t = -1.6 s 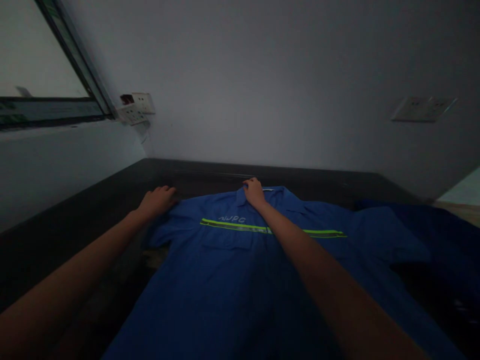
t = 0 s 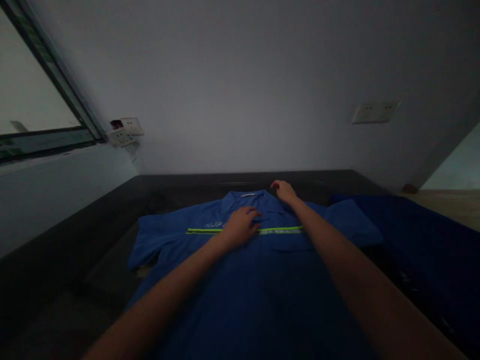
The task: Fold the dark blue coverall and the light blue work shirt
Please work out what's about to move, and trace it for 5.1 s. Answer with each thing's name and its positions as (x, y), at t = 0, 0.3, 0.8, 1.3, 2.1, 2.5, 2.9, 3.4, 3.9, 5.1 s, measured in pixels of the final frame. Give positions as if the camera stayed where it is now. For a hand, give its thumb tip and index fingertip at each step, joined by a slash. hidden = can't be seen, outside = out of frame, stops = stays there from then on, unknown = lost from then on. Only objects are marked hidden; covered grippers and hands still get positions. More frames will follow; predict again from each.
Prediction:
light blue work shirt with neon stripe: (253, 270) (253, 266) (253, 268) (254, 269) (250, 270) (254, 298) (255, 331) (255, 331) (251, 310) (257, 308)
left hand: (257, 223)/(261, 215) (274, 216)/(274, 207) (275, 217)/(274, 207) (275, 217)/(274, 206) (263, 204)/(269, 198) (238, 282)/(246, 277) outside outside (243, 253)/(249, 248) (251, 274)/(250, 267)
right hand: (279, 189)/(270, 187) (268, 192)/(263, 194) (268, 192)/(264, 195) (263, 190)/(267, 192) (275, 200)/(271, 200) (284, 311)/(274, 301) outside outside (250, 289)/(252, 267) (264, 267)/(259, 260)

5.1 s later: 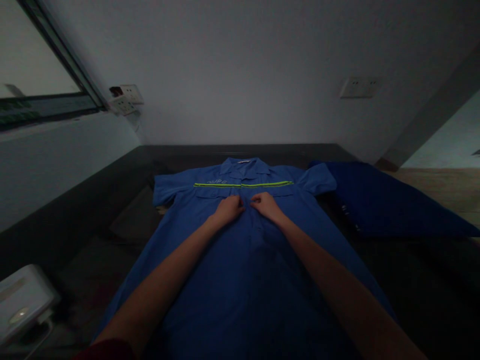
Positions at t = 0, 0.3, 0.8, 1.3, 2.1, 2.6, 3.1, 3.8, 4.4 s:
right hand: (251, 204)/(249, 202) (252, 202)/(249, 199) (251, 204)/(246, 202) (251, 201)/(246, 204) (251, 202)/(245, 203) (248, 203)/(245, 204) (246, 202)/(243, 203) (241, 200)/(239, 202) (248, 202)/(245, 203)

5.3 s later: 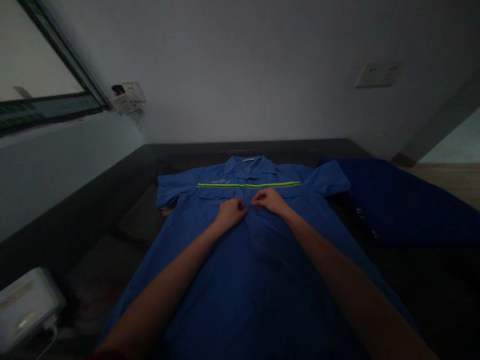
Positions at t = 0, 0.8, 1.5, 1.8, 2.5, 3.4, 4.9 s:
light blue work shirt with neon stripe: (250, 230) (250, 230) (249, 229) (250, 230) (249, 231) (250, 236) (252, 243)
left hand: (246, 211)/(245, 211) (248, 208)/(244, 212) (249, 209)/(244, 211) (248, 208)/(244, 211) (245, 204)/(245, 205) (246, 210)/(247, 202) (254, 244)/(253, 239)
right hand: (251, 205)/(253, 204) (251, 204)/(250, 204) (250, 204)/(251, 204) (251, 203)/(251, 204) (255, 203)/(249, 199) (263, 207)/(258, 206) (260, 246)/(259, 238)

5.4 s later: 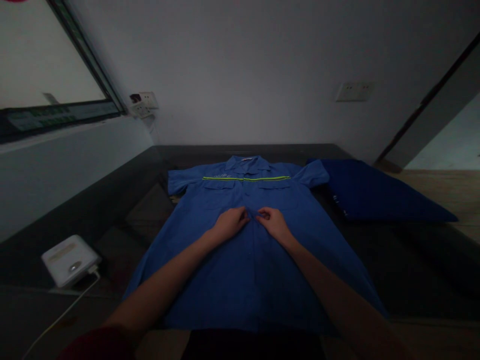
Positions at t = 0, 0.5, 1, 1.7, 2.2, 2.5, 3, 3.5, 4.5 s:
left hand: (247, 219)/(246, 219) (249, 219)/(246, 220) (251, 220)/(249, 219) (251, 218)/(248, 218) (250, 216)/(248, 216) (248, 216)/(248, 217) (245, 215)/(247, 216) (242, 215)/(246, 216) (244, 218)/(244, 208)

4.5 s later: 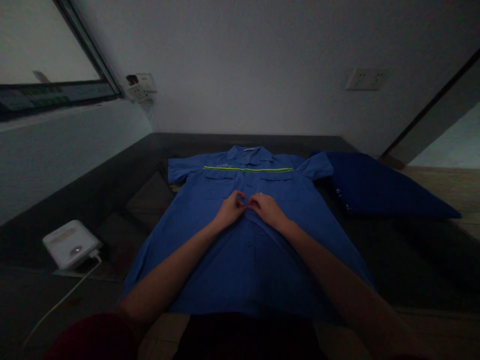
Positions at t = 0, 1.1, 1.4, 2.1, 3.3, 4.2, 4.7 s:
left hand: (245, 209)/(245, 199) (250, 208)/(247, 210) (249, 209)/(246, 211) (248, 207)/(248, 209) (247, 204)/(247, 210) (247, 210)/(254, 208) (249, 213)/(254, 209)
right hand: (249, 206)/(248, 207) (250, 206)/(254, 204) (250, 205)/(254, 204) (251, 205)/(253, 205) (253, 207)/(254, 207) (262, 211)/(257, 212) (252, 259)/(260, 249)

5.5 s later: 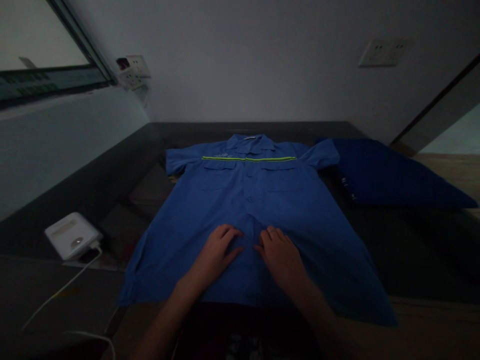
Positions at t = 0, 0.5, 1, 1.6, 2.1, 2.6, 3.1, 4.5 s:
left hand: (239, 248)/(243, 238) (243, 242)/(246, 235) (240, 240)/(244, 239) (243, 238)/(246, 240) (244, 236)/(245, 237) (245, 236)/(245, 238) (244, 236)/(245, 237) (242, 235)/(244, 224)
right hand: (258, 243)/(259, 244) (257, 254)/(254, 259) (248, 254)/(249, 241) (252, 247)/(250, 237) (262, 235)/(255, 233) (258, 235)/(250, 231) (260, 234)/(251, 230) (251, 238)/(246, 237)

